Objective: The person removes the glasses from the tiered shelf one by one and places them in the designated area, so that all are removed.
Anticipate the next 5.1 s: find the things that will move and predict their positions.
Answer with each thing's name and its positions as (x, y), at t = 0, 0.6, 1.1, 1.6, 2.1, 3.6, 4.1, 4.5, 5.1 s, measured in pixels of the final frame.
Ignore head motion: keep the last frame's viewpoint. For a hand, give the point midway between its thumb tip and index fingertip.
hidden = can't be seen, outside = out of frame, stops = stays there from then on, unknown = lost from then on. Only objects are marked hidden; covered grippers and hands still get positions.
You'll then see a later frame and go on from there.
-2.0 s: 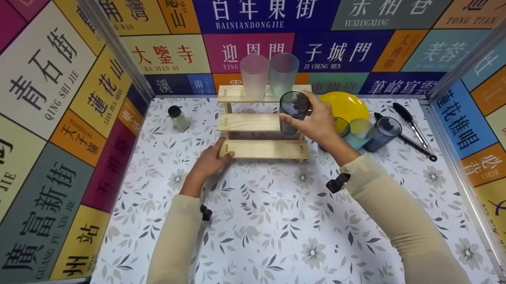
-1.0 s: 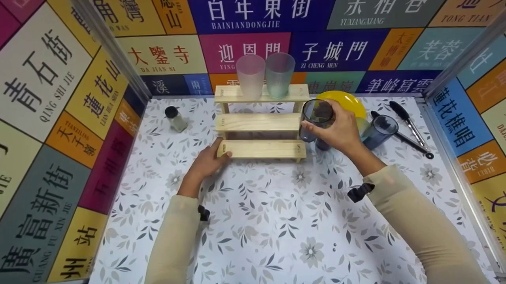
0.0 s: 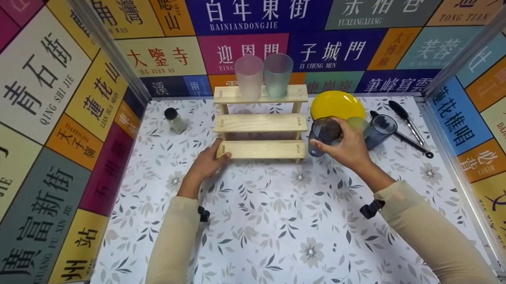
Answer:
dark smoky-blue glass: (323, 136) (327, 147) (330, 155) (333, 154) (332, 152) (332, 152) (324, 155) stops
right hand: (325, 129) (329, 139) (333, 147) (335, 147) (334, 147) (339, 142) (347, 117) (332, 95) (301, 76)

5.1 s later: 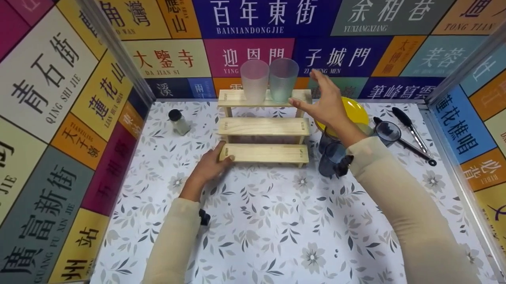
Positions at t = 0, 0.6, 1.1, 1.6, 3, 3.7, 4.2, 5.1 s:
frosted teal glass: (282, 80) (282, 80) (283, 79) (287, 80) (326, 103) (344, 117) (354, 127) (371, 136)
right hand: (306, 81) (289, 70) (286, 66) (289, 66) (325, 92) (347, 105) (358, 115) (376, 123)

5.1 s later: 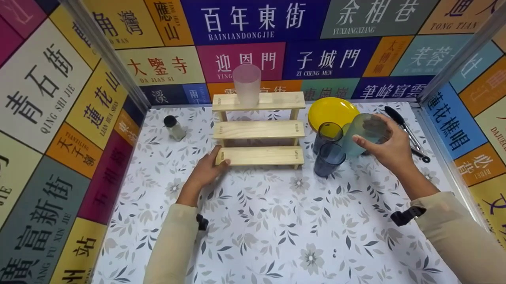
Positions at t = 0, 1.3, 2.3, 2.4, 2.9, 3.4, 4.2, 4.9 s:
frosted teal glass: (363, 135) (359, 155) (354, 160) (354, 160) (354, 160) (352, 156) stops
right hand: (367, 122) (363, 147) (360, 152) (360, 152) (361, 151) (365, 148) (364, 131) (342, 113)

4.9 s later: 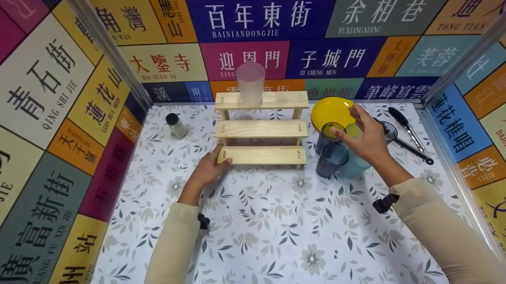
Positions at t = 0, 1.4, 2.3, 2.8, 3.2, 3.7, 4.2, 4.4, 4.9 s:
frosted clear glass: (251, 84) (251, 84) (251, 84) (251, 84) (251, 82) (250, 81) (253, 81) (255, 83) (263, 85)
right hand: (347, 113) (296, 90) (263, 80) (257, 73) (254, 72) (253, 71) (253, 71) (255, 73) (263, 74)

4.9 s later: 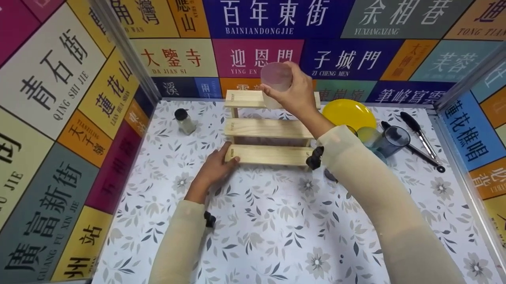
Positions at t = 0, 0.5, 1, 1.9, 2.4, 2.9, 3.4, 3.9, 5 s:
frosted clear glass: (276, 84) (288, 89) (302, 95) (324, 107) (340, 115) (356, 123) (370, 129) (381, 133) (412, 146)
right hand: (276, 73) (289, 78) (302, 84) (325, 96) (341, 104) (357, 112) (372, 117) (384, 120) (416, 133)

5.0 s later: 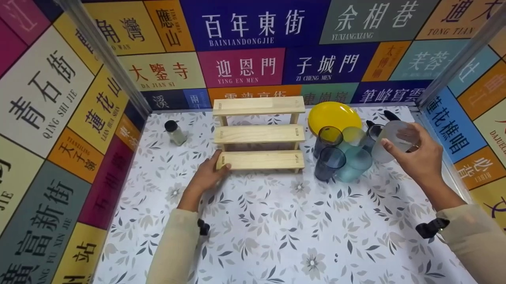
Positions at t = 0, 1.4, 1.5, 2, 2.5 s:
frosted clear glass: (393, 142) (385, 161) stops
right hand: (396, 129) (387, 150) stops

